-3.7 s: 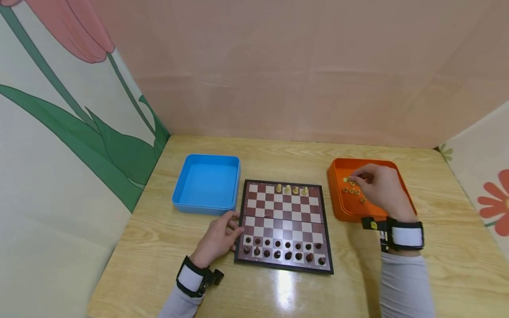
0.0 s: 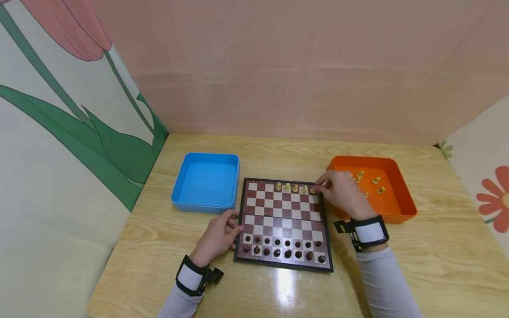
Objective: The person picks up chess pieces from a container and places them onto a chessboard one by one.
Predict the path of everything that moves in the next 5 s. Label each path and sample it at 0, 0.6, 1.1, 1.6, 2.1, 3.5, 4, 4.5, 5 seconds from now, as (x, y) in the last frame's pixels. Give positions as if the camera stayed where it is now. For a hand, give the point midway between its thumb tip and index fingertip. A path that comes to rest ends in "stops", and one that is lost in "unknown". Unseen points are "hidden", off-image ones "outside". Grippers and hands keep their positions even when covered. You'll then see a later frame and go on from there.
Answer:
cream chess pawn: (358, 191) (358, 191) (358, 191) (358, 191) (359, 189) (333, 185) (321, 190) (315, 193) (314, 196)
right hand: (329, 186) (357, 179) (366, 182) (372, 189) (372, 189) (347, 185) (336, 189) (329, 193) (328, 194)

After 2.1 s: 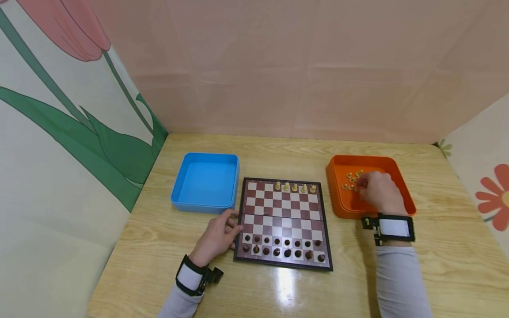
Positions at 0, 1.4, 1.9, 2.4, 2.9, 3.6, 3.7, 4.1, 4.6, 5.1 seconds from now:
cream chess pawn: (358, 188) (332, 184) (320, 189) (315, 193) (313, 196) stops
right hand: (372, 188) (346, 184) (335, 188) (328, 192) (327, 193) (326, 195) (325, 196) (326, 195) (334, 186) (350, 175)

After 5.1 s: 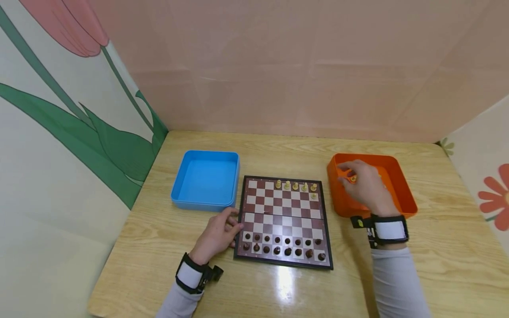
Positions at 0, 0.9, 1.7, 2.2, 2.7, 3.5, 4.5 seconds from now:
cream chess pawn: hidden (352, 185) (350, 177) (336, 179) (326, 182) (309, 190) (306, 193)
right hand: (352, 174) (364, 186) (365, 180) (352, 178) (338, 182) (323, 189) (318, 193)

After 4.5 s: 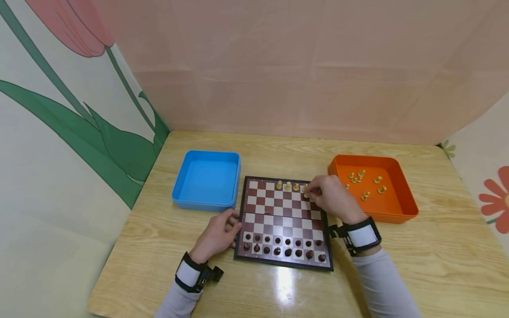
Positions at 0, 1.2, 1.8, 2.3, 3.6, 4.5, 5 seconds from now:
cream chess pawn: (367, 193) (367, 193) (367, 193) hidden (366, 193) (359, 181) (337, 177)
right hand: (319, 194) (317, 195) (324, 190) (342, 179) (376, 194) (373, 180) (354, 175)

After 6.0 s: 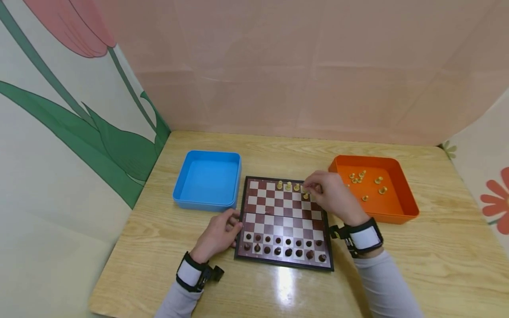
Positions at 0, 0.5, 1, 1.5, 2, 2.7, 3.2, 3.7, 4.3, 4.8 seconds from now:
right hand: (317, 189) (311, 194) (310, 195) (309, 196) (310, 196) (323, 186) (350, 179) (370, 188) (378, 196) (378, 194)

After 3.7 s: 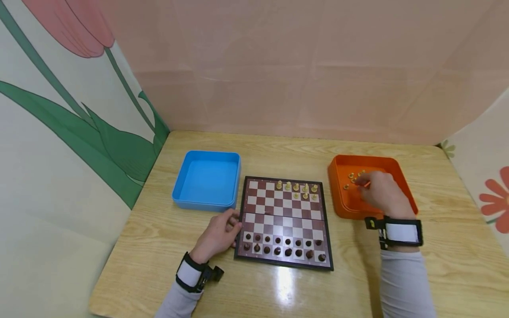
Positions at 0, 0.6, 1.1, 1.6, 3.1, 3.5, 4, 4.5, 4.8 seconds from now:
cream chess pawn: (363, 197) (363, 197) (364, 195) (356, 183) (308, 186) (299, 190) (289, 194) stops
right hand: (369, 188) (378, 195) (377, 193) (368, 184) (322, 186) (312, 188) (303, 194) stops

